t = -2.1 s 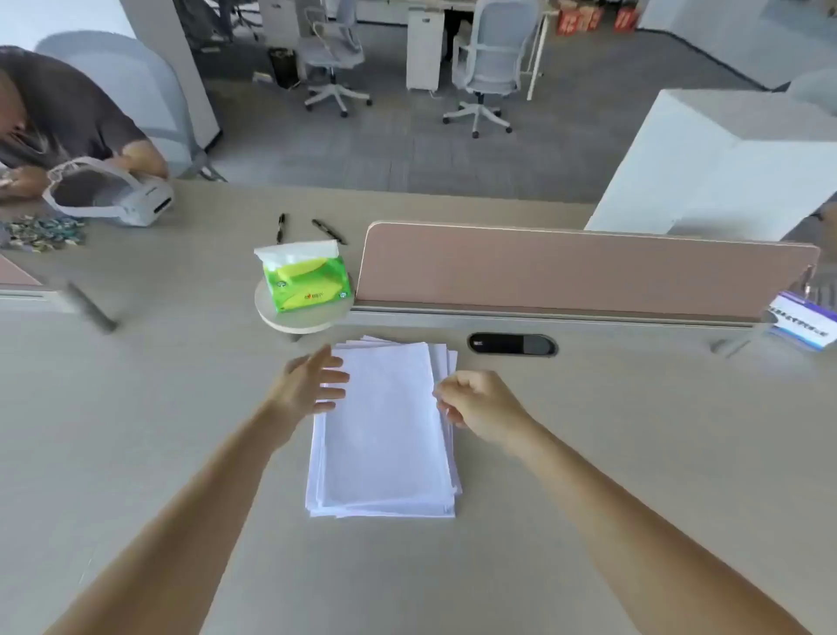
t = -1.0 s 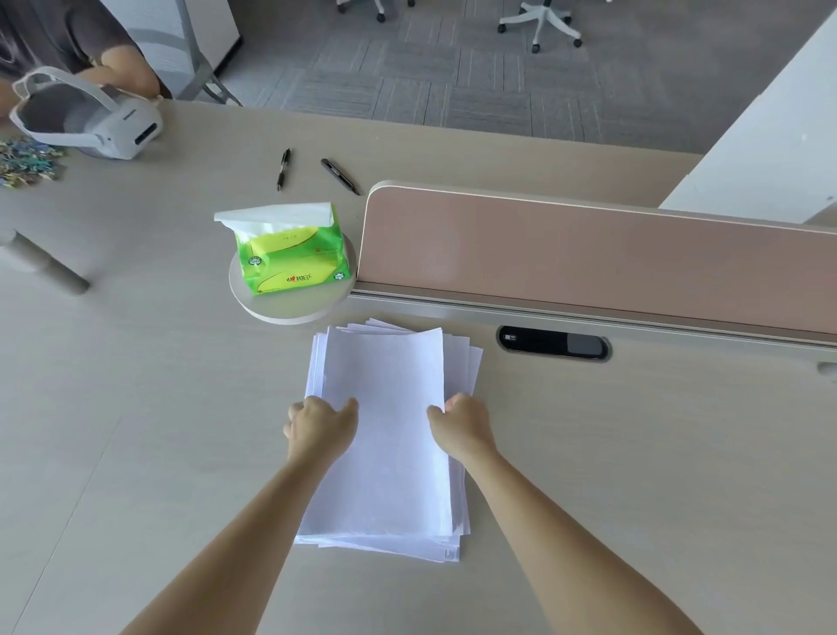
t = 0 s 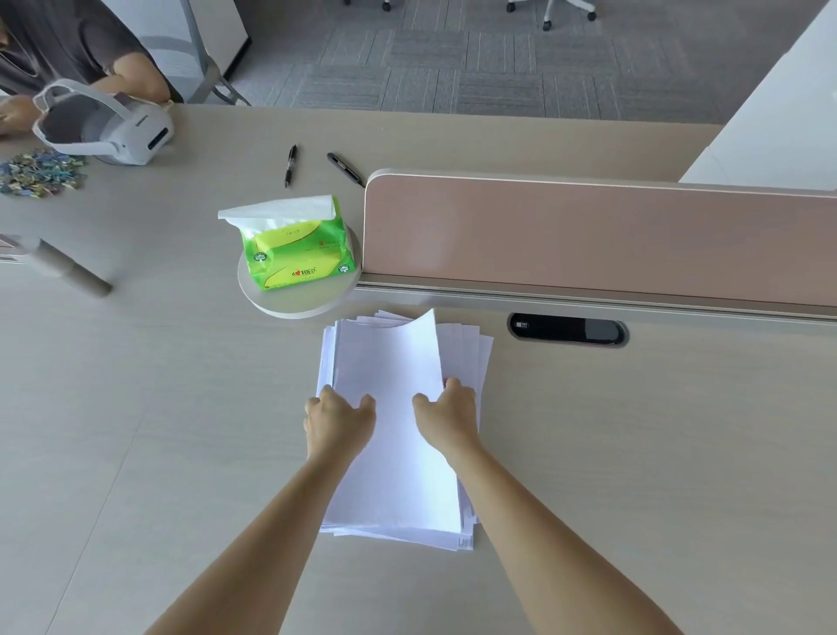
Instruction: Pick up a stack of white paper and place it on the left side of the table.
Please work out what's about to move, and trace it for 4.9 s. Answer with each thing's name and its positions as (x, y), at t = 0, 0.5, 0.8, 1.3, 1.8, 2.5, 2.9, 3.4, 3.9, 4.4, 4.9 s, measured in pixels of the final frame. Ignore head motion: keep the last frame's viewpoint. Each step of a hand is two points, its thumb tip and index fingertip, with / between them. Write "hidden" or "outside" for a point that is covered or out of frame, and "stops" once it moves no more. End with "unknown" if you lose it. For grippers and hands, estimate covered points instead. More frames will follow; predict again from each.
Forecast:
stack of white paper: (390, 426) (397, 437) (400, 431) (401, 427) (319, 401) (42, 580) outside outside outside outside outside
left hand: (362, 398)/(335, 399) (346, 411)/(342, 424) (347, 407)/(339, 421) (363, 405)/(330, 391) (266, 392)/(284, 368) outside/(14, 547) outside outside outside outside outside
right hand: (423, 396)/(438, 391) (446, 414)/(443, 421) (446, 407)/(453, 414) (446, 402)/(447, 397) (381, 382)/(366, 369) (95, 590)/(80, 580) outside/(26, 594) (22, 587)/(58, 578) outside/(50, 599) (35, 594)/(40, 605) (1, 627)/(5, 614)

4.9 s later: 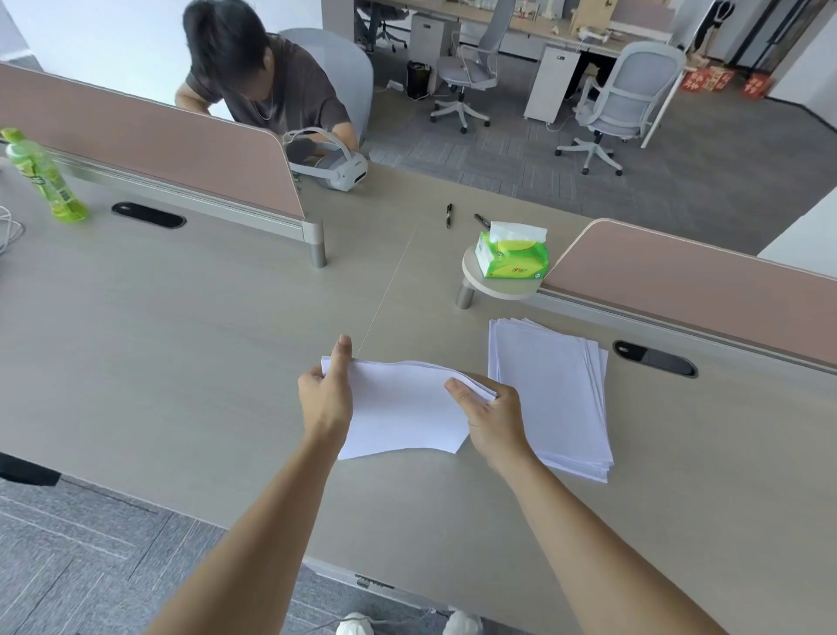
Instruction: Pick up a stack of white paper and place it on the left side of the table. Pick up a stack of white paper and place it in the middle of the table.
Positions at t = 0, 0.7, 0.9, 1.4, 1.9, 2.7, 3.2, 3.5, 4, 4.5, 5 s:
stack of white paper: (403, 406) (349, 380) (290, 367) (96, 348) (113, 332) (118, 278) (111, 276) (111, 273) (110, 269) (97, 260) (97, 260)
left hand: (345, 339)/(327, 382) (311, 384)/(295, 354) (234, 359)/(233, 387) outside outside (3, 288)/outside (17, 255)/(20, 262) (25, 243)/(27, 259) (31, 250)/(14, 263) (129, 232)/(146, 253) (418, 360)/(426, 387)
right hand: (448, 382)/(443, 379) (411, 300)/(418, 325) (336, 275)/(347, 296) outside/(75, 230) (93, 230)/(67, 234) (123, 230)/(130, 240) (138, 242)/(135, 247) (134, 240)/(142, 249) (138, 242)/(148, 255) (180, 211)/(175, 215) (403, 335)/(419, 383)

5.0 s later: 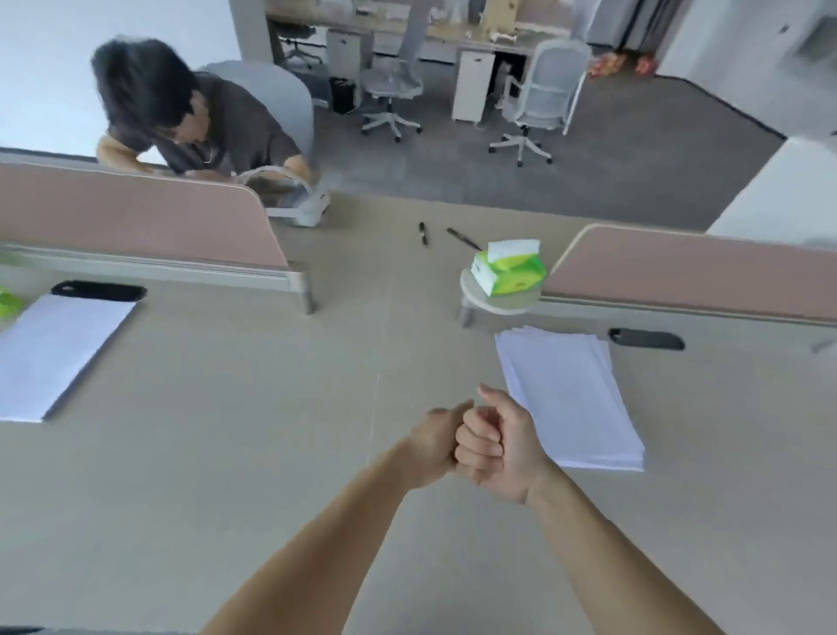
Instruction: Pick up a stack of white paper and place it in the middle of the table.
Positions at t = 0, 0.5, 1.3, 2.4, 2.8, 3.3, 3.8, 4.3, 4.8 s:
stack of white paper: (569, 395) (569, 395) (575, 395) (562, 400) (573, 400) (586, 396) (600, 410) (580, 321) (486, 443)
left hand: (473, 408)/(490, 434) (570, 403)/(569, 428) (536, 370)/(529, 385) (537, 377)/(539, 386) (560, 383)/(538, 396) (557, 379)/(557, 382) (572, 395)/(564, 408) (549, 331)/(546, 335) (468, 419)/(451, 411)
right hand: (469, 391)/(499, 439) (659, 424)/(671, 468) (632, 382)/(647, 375) (600, 388)/(604, 394) (610, 381)/(609, 393) (615, 379)/(619, 387) (644, 393)/(634, 392) (620, 355)/(613, 339) (517, 430)/(520, 422)

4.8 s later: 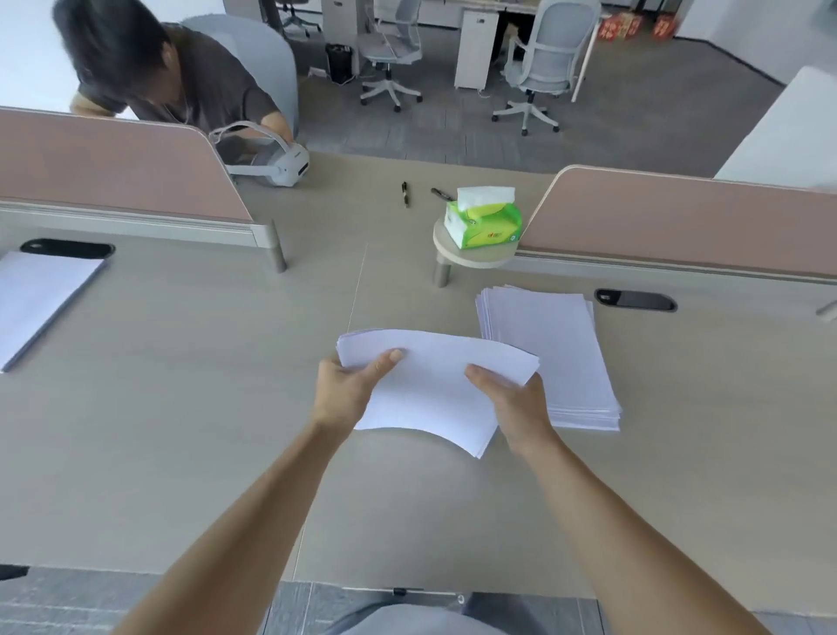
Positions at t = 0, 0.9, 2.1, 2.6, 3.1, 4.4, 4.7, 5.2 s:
stack of white paper: (432, 386) (431, 407) (432, 411) (434, 412) (424, 385) (187, 325) (201, 324) (259, 348)
left hand: (406, 357)/(393, 352) (373, 340)/(382, 356) (360, 341)/(367, 380) (351, 348)/(352, 405) (306, 289)/(325, 356) (47, 285)/(57, 311) (61, 272)/(70, 299) (176, 279)/(205, 320)
right hand: (463, 373)/(468, 364) (508, 353)/(496, 387) (497, 346)/(511, 388) (515, 330)/(498, 385) (490, 311)/(469, 333) (200, 311)/(189, 296) (238, 327)/(237, 321) (297, 323)/(307, 339)

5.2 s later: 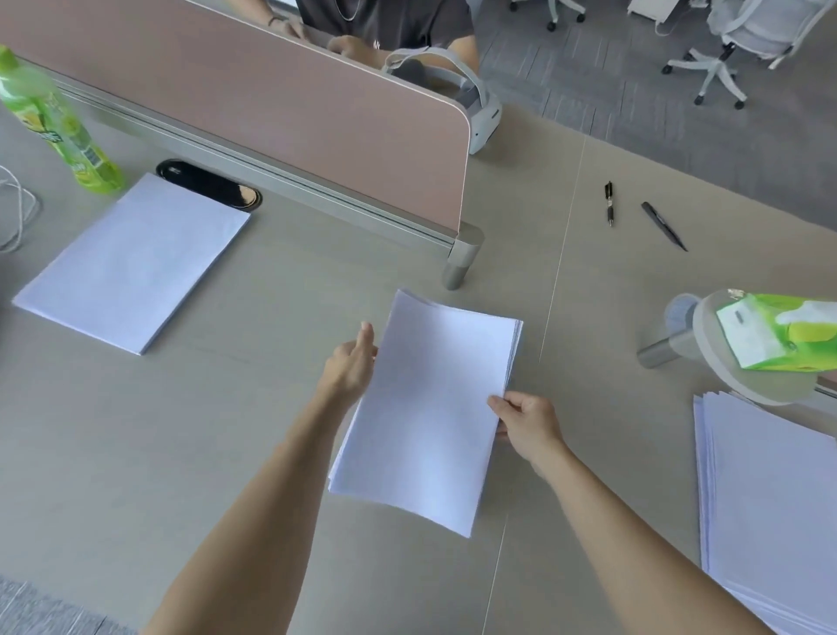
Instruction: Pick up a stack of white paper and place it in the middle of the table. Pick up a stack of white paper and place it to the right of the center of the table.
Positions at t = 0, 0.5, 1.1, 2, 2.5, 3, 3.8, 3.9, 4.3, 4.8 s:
stack of white paper: (429, 408) (447, 401) (449, 402) (448, 395) (441, 394) stops
stack of white paper: (778, 504) (778, 504) (778, 504) (778, 504) (778, 504) (778, 504) (759, 505) (750, 501) (747, 495) (742, 499)
left hand: (368, 317)/(383, 368) (420, 341)/(401, 355) (437, 321)/(416, 310) (379, 400)/(363, 423) (488, 429)/(479, 448) (742, 525)/(729, 540) (769, 534)/(754, 545) (761, 531)/(719, 529) (756, 525)/(743, 536) (751, 524)/(747, 541)
right hand: (489, 399)/(498, 424) (508, 384)/(521, 386) (509, 365)/(518, 364) (488, 457)/(481, 465) (659, 497)/(658, 505) outside outside/(830, 556) (833, 546)/(831, 552) (831, 536)/(822, 539) (823, 522)/(812, 533)

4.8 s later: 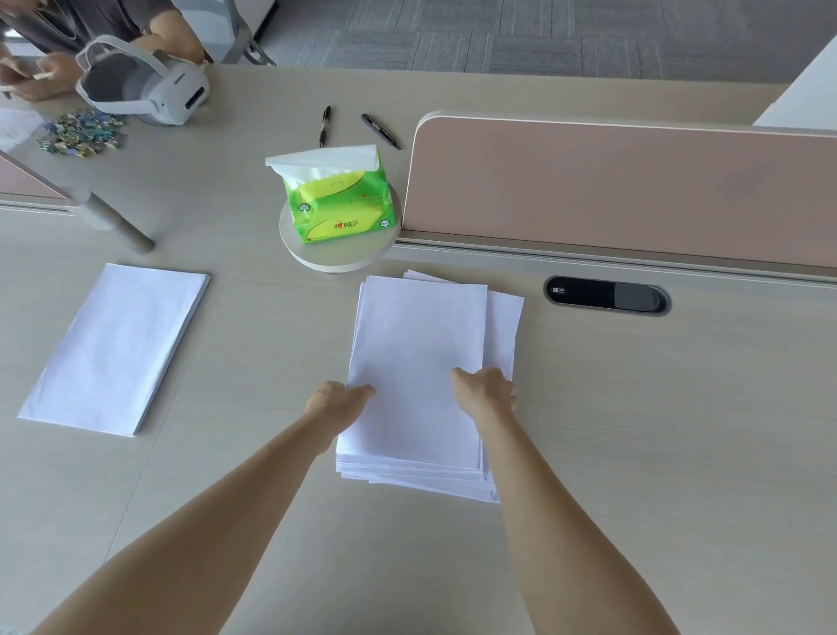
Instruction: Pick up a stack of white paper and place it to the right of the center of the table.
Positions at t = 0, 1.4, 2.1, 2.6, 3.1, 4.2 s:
stack of white paper: (416, 373) (460, 379) (395, 404) (207, 413) (175, 424) (147, 423)
left hand: (369, 391)/(356, 407) (407, 399)/(381, 376) (302, 381)/(319, 384) (123, 449)/(121, 424) (61, 460)/(62, 423) outside
right hand: (456, 372)/(467, 387) (499, 393)/(502, 388) (415, 439)/(415, 415) (192, 451)/(194, 476) (112, 458)/(175, 428) (103, 398)/(167, 419)

